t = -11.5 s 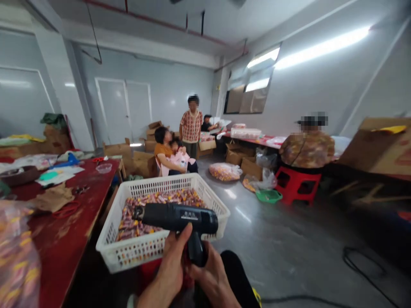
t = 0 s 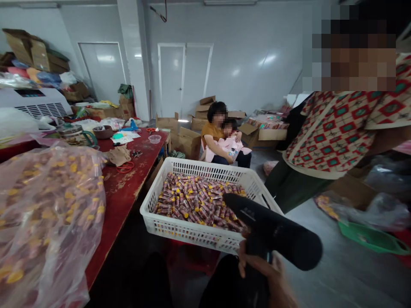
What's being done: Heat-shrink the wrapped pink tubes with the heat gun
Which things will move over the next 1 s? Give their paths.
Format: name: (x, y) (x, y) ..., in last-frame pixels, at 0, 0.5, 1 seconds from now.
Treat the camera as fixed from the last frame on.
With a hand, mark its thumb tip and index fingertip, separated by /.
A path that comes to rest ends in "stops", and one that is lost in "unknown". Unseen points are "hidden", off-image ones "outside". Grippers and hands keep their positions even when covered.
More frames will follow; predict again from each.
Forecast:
black heat gun: (271, 234) (242, 231) (250, 217)
right hand: (242, 248)/(242, 244) (218, 257)/(220, 249) (231, 242)/(236, 235)

